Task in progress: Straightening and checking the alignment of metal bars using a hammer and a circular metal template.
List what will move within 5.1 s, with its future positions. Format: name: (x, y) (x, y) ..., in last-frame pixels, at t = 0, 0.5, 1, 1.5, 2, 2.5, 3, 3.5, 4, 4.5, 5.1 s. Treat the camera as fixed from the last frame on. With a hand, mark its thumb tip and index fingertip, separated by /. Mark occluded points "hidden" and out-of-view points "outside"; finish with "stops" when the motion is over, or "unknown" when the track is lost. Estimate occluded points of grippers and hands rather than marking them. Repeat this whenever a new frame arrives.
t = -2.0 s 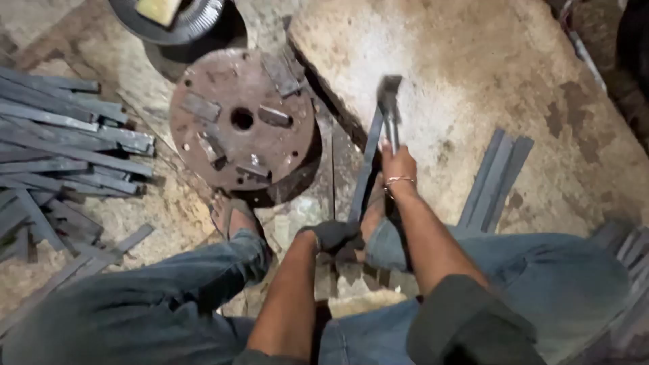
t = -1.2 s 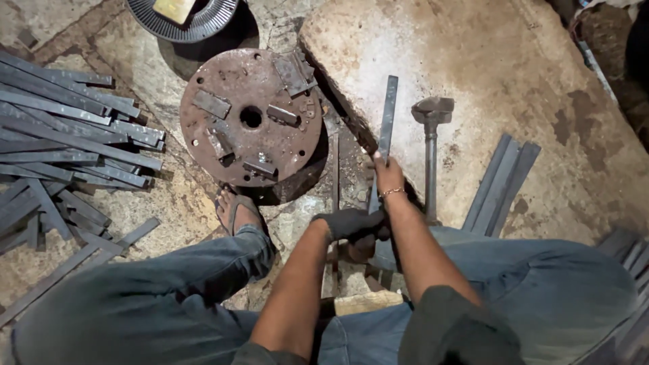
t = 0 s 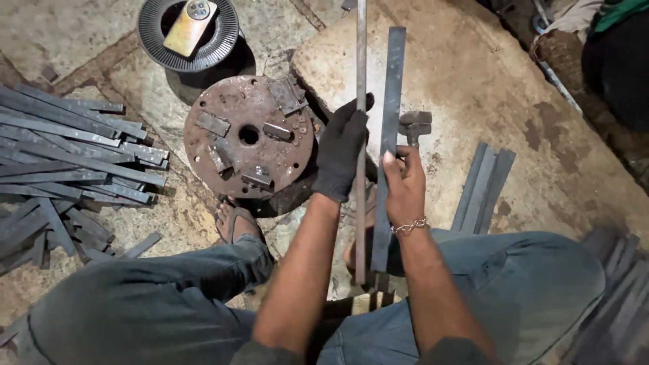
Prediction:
flat blue-gray metal bar: (388, 150) (375, 145) (381, 138) (388, 135) (386, 135) (390, 147) (384, 147) (389, 139) (385, 141) (393, 139) (385, 157)
long rusty straightedge bar: (361, 137) (361, 139) (368, 136) (376, 136) (373, 136) (364, 143) (372, 143) (376, 143) (372, 144) (364, 145) (373, 146)
right hand: (387, 156)/(389, 153) (374, 156)/(374, 151) (379, 156)/(378, 154) (384, 156)/(384, 152) (384, 155)/(382, 149) (389, 151)/(383, 138) (383, 157)/(384, 140) (386, 155)/(390, 138) (383, 156)/(385, 139) (397, 157)/(389, 136) (385, 154)/(391, 136)

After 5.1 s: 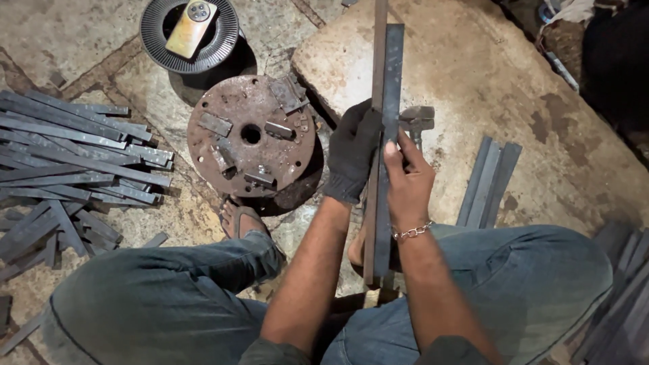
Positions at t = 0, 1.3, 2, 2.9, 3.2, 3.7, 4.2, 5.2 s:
metal hammer: (418, 136) (418, 136) (418, 136) (418, 136) (418, 136) (371, 172) (201, 232) (142, 255)
flat blue-gray metal bar: (388, 150) (400, 143) (376, 130) (248, 164) (246, 163) (253, 153) stops
long rusty straightedge bar: (374, 137) (386, 142) (343, 179) (293, 275) stops
left hand: (374, 113)/(377, 103) (387, 118)/(388, 110) (351, 180)/(343, 173) (210, 247)/(207, 238) (218, 231)/(221, 232) (232, 218)/(234, 218) (235, 213)/(237, 214) (238, 229)/(239, 225)
right hand: (388, 147)/(394, 129) (400, 146)/(406, 128) (376, 135)/(386, 119) (252, 184)/(244, 183) (249, 187)/(241, 182) (391, 176)/(413, 166) (296, 215)/(311, 204) (266, 230)/(279, 217)

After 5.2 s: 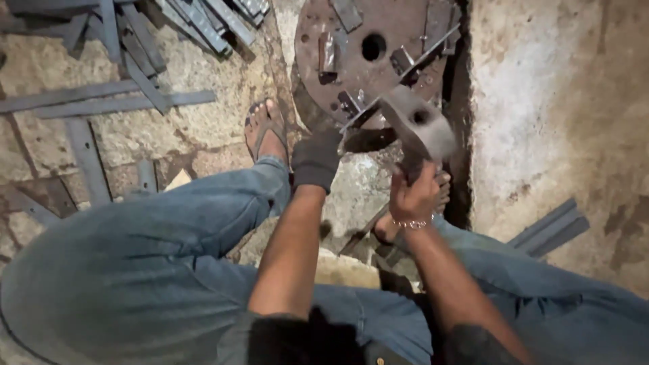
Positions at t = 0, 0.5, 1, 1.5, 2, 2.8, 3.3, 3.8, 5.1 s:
metal hammer: (414, 150) (404, 144) (385, 145) (407, 152) (410, 145) (383, 154) (380, 147) (381, 143) (394, 142)
flat blue-gray metal bar: (400, 79) (400, 74) (408, 64) (402, 69) (403, 72) (394, 69) (393, 72) (400, 75) (394, 78)
left hand: (336, 139)/(335, 135) (349, 126)/(345, 118) (357, 125)/(346, 124) (342, 132)/(339, 129) (347, 130)/(340, 125) (329, 132)/(328, 132) (337, 131)/(333, 130) (340, 126)/(331, 103) (326, 143)/(327, 142)
right hand: (392, 165)/(407, 158) (392, 161)/(411, 156) (378, 160)/(396, 160) (392, 163)/(407, 168) (390, 167)/(403, 161) (377, 172)/(392, 168) (376, 163)/(388, 160) (377, 163)/(396, 165) (382, 162)/(395, 160)

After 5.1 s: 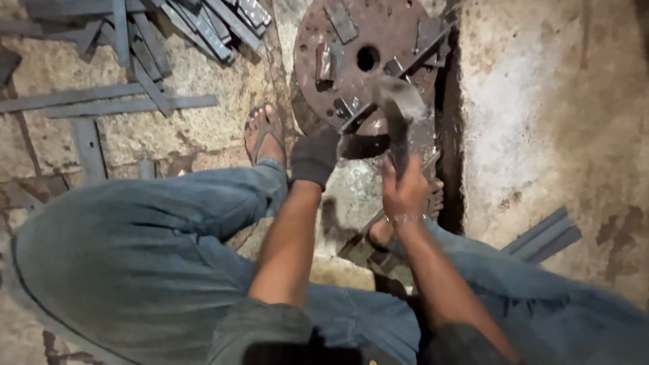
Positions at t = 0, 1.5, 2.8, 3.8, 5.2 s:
metal hammer: (399, 134) (382, 143) (376, 139) (408, 124) (394, 125)
flat blue-gray metal bar: (400, 79) (399, 91) (402, 78) (400, 64) (403, 64)
left hand: (330, 139)/(332, 138) (330, 151)/(326, 144) (347, 128)/(345, 119) (337, 120)/(335, 112) (339, 117)/(336, 112)
right hand: (385, 159)/(397, 158) (377, 164)/(395, 159) (373, 168)/(393, 166) (389, 157)/(405, 154) (388, 152)/(410, 148)

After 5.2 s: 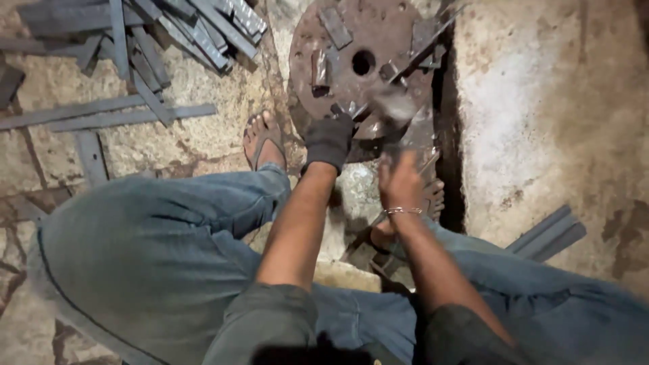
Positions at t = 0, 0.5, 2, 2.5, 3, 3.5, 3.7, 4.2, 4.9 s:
metal hammer: (394, 132) (379, 152) (518, 162) (524, 171) stops
flat blue-gray metal bar: (402, 73) (392, 90) (412, 77) (417, 98) (443, 112) (533, 142) (543, 148) (535, 133) (521, 134)
long rusty straightedge bar: (375, 221) (375, 221) (375, 221) (375, 221) (367, 225) (398, 199) (393, 199) (441, 137) (454, 133)
left hand: (341, 125)/(338, 120) (330, 141)/(332, 134) (389, 144)/(390, 163) (414, 173)/(420, 190) (410, 198)/(397, 191) (414, 207)/(409, 206) (429, 198)/(419, 195) (502, 114)/(497, 106) (520, 102)/(512, 100)
right hand: (389, 158)/(410, 153) (373, 171)/(391, 167) (501, 174)/(516, 177) (417, 132)/(405, 130) (445, 129)/(435, 132) (525, 166)/(512, 164) (528, 178)/(521, 175) (523, 156)/(516, 158) (510, 158)/(501, 160)

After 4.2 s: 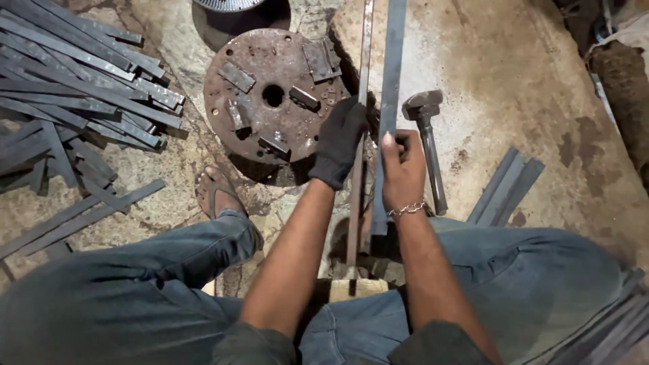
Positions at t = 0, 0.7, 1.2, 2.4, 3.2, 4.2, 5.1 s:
flat blue-gray metal bar: (388, 114) (378, 119) (385, 119) (380, 111) (393, 127) (381, 117) (391, 112)
long rusty straightedge bar: (360, 137) (365, 129) (370, 128) (365, 120) (354, 106) (368, 113) (376, 119)
left hand: (360, 107)/(361, 101) (362, 94)/(365, 93) (370, 89)/(369, 85) (364, 88)/(361, 83) (352, 89)/(360, 85) (364, 80)/(371, 80) (375, 89)/(374, 84)

